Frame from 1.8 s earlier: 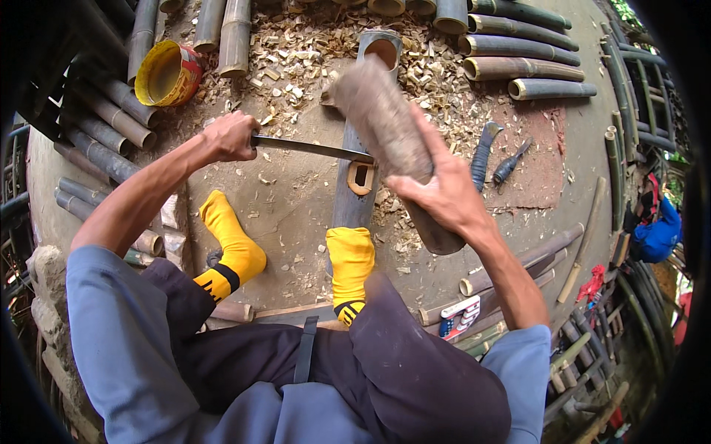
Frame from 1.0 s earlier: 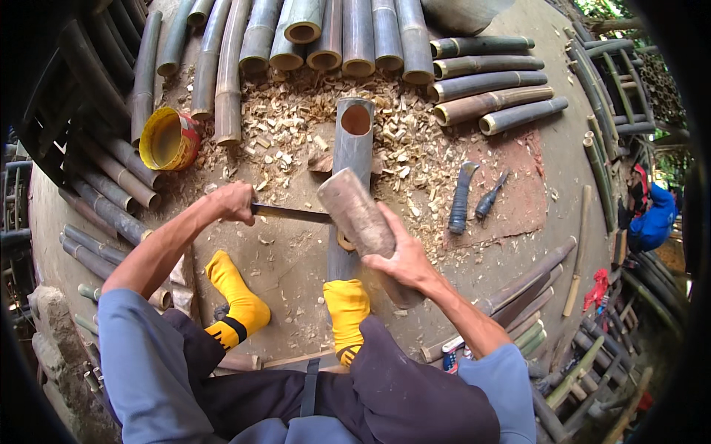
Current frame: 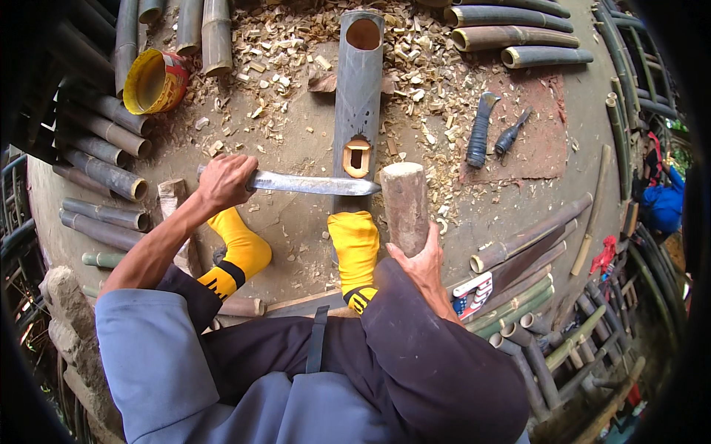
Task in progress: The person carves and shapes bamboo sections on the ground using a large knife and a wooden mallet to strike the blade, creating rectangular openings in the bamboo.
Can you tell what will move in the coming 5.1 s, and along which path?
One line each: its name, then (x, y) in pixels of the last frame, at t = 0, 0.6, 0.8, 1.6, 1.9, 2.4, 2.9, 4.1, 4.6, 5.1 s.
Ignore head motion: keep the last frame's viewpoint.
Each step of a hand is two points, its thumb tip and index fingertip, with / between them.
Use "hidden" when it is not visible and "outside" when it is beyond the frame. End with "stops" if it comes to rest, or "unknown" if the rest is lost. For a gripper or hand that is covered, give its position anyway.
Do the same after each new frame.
wooden log mallet: (407, 216) (399, 215) (374, 219) (354, 283) (349, 286) (374, 183) (464, 181) (417, 215) (412, 203) (353, 271)
long straight knife: (291, 183) (288, 181) (289, 178) (293, 172) (293, 170) (285, 161) (301, 140) (291, 139) (286, 168) (289, 165)
left hand: (251, 181)/(247, 171) (243, 177)/(244, 168) (240, 174)/(243, 163) (246, 167)/(248, 158) (245, 164)/(247, 157) (239, 172)/(240, 165) (249, 159)/(248, 147) (244, 152)/(238, 147) (244, 161)/(244, 155) (246, 155)/(248, 149)
right hand: (393, 247)/(424, 218) (395, 250)/(421, 212) (399, 248)/(399, 204) (395, 266)/(374, 235) (394, 265)/(375, 244) (398, 213)/(409, 168) (453, 195)/(481, 165) (415, 218)/(424, 189) (401, 242)/(437, 198) (389, 247)/(367, 235)

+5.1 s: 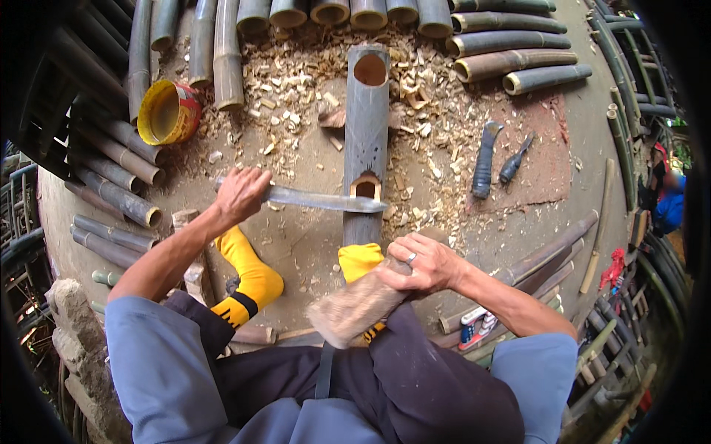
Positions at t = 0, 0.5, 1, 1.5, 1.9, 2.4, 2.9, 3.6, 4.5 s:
wooden log mallet: (364, 302) (433, 248) (441, 255) stops
long straight knife: (302, 199) (367, 112) (541, 203) (534, 196) (528, 205) stops
bamboo section with two holes: (366, 144) (366, 144) (366, 144) (366, 144) (366, 144) (366, 144) (366, 144) (366, 144) (356, 188)
small pale wood chip: hidden hidden hidden hidden hidden (411, 98) (419, 202) hidden hidden
left hand: (260, 188)/(262, 183) (382, 192)/(375, 192) (365, 189)/(344, 189) (311, 175)/(307, 182) (335, 159)/(328, 167) (350, 184)/(340, 192) (418, 213)/(412, 196) (335, 175)/(331, 168) (314, 153)/(326, 135)
right hand: (398, 279)/(377, 269) (420, 281)/(456, 248) (514, 229)/(525, 232) (515, 210)/(528, 205) (397, 212)/(392, 204) (420, 117)/(412, 103) (430, 188)/(413, 189) (358, 221)/(400, 184) (352, 239)/(377, 205)

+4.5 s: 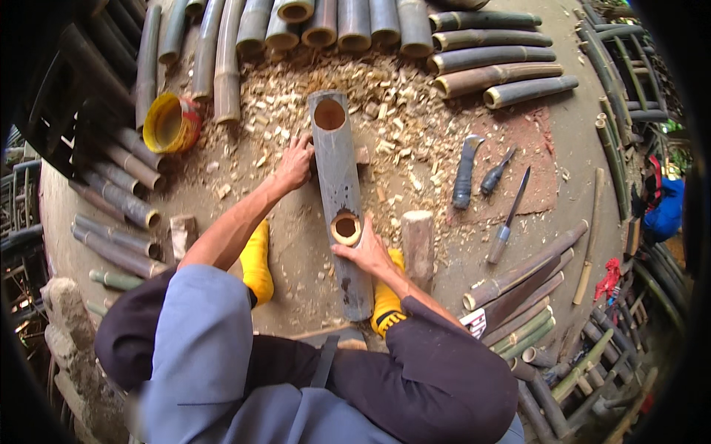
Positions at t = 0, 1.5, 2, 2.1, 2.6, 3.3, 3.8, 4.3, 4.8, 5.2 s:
curved knife with wrapped handle: (465, 172) (465, 172) (465, 172) (465, 172) (466, 164) (467, 190) (383, 184) (161, 131) (253, 141) (377, 262)
bamboo section with two holes: (341, 200) (336, 173) (339, 175) (343, 176) (333, 176) stops
left hand: (304, 166)/(315, 150) (353, 231)/(339, 219) (357, 234)/(347, 222) (362, 239)/(351, 225) (347, 225)/(336, 222) (314, 228)/(307, 216) (279, 235)/(275, 224) (297, 230)/(294, 221) (288, 228)/(286, 221) (307, 242)/(303, 234)
right hand: (335, 247)/(361, 216) (421, 305)/(439, 296) (418, 302)/(437, 296) (426, 301)/(439, 297) (449, 188)/(465, 168) (448, 199)/(464, 195) (378, 219)/(397, 198) (179, 130)/(170, 119) (267, 188)/(269, 135) (384, 284)/(378, 271)

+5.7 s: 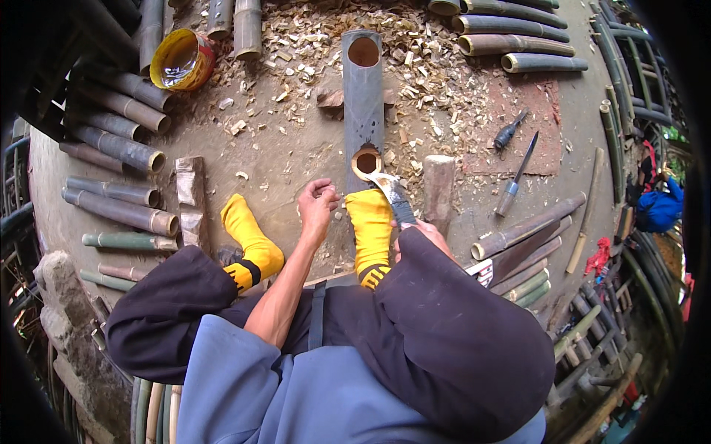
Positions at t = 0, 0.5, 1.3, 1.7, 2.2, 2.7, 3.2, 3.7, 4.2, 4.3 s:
curved knife with wrapped handle: (400, 206) (406, 204) (187, 62) (343, 131) (388, 205) (387, 202) (405, 203) (420, 202) (409, 173) (406, 176)
left hand: (332, 187)/(328, 182) (332, 185)/(327, 178) (321, 185)/(317, 180) (312, 179)/(309, 172) (317, 179)/(314, 172) (323, 181)/(320, 175) (324, 180)/(321, 174) (412, 189)/(415, 188) (396, 180)/(412, 179) (394, 183)/(408, 185)
right hand: (405, 228)/(394, 224) (413, 218)/(414, 216) (199, 78)/(195, 70) (339, 151)/(334, 129) (388, 205)/(379, 209) (383, 205)/(378, 211) (403, 213)/(399, 217) (416, 225)/(411, 185) (431, 195)/(403, 178) (428, 201)/(401, 183)

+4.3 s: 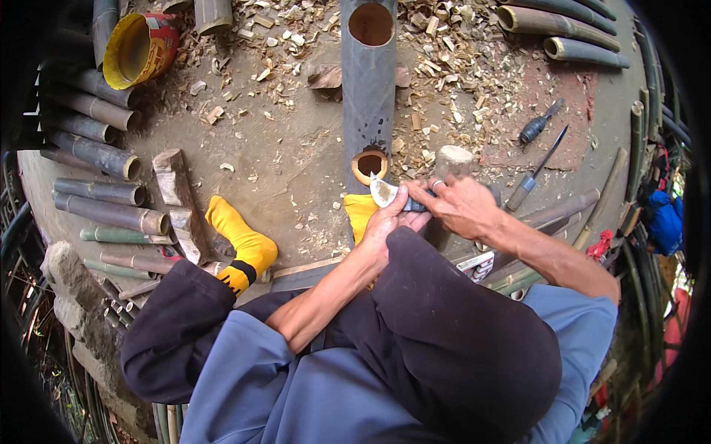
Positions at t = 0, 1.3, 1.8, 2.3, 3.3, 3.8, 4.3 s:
curved knife with wrapped handle: (418, 198) (384, 208) (421, 148) (422, 151) (310, 200) (303, 189) (307, 194)
left hand: (402, 185)/(418, 184) (386, 194)/(391, 206) (382, 157)/(403, 151) (389, 161)/(408, 160) (293, 215)/(289, 202) (275, 193)/(274, 183) (268, 199)/(272, 185)
right hand: (438, 207)/(410, 184) (391, 219)/(388, 198) (402, 157)/(400, 148) (410, 163)/(403, 150) (313, 204)/(297, 196) (309, 204)/(297, 179) (310, 214)/(298, 185)

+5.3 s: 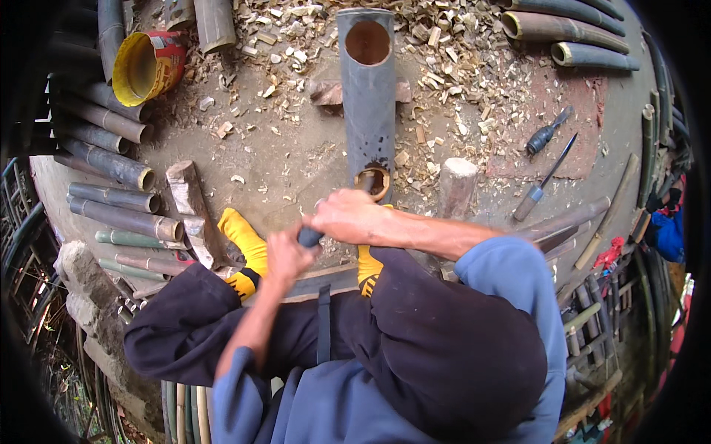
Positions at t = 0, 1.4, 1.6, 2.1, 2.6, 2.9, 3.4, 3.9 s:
curved knife with wrapped handle: (328, 219) (348, 239) (320, 207) (325, 205) (334, 178) (419, 131) (408, 216) (415, 176)
left hand: (313, 243)/(308, 224) (346, 264)/(335, 250) (300, 232)/(296, 211) (303, 212)/(301, 200) (300, 184)/(295, 173) (395, 233)/(374, 165) (413, 208)/(411, 210) (392, 166)/(410, 167)
right hand: (328, 227)/(325, 225) (348, 245)/(340, 242) (325, 212)/(312, 201) (335, 202)/(318, 193) (343, 192)/(335, 161) (414, 199)/(424, 136) (414, 244)/(423, 215) (437, 182)/(430, 166)

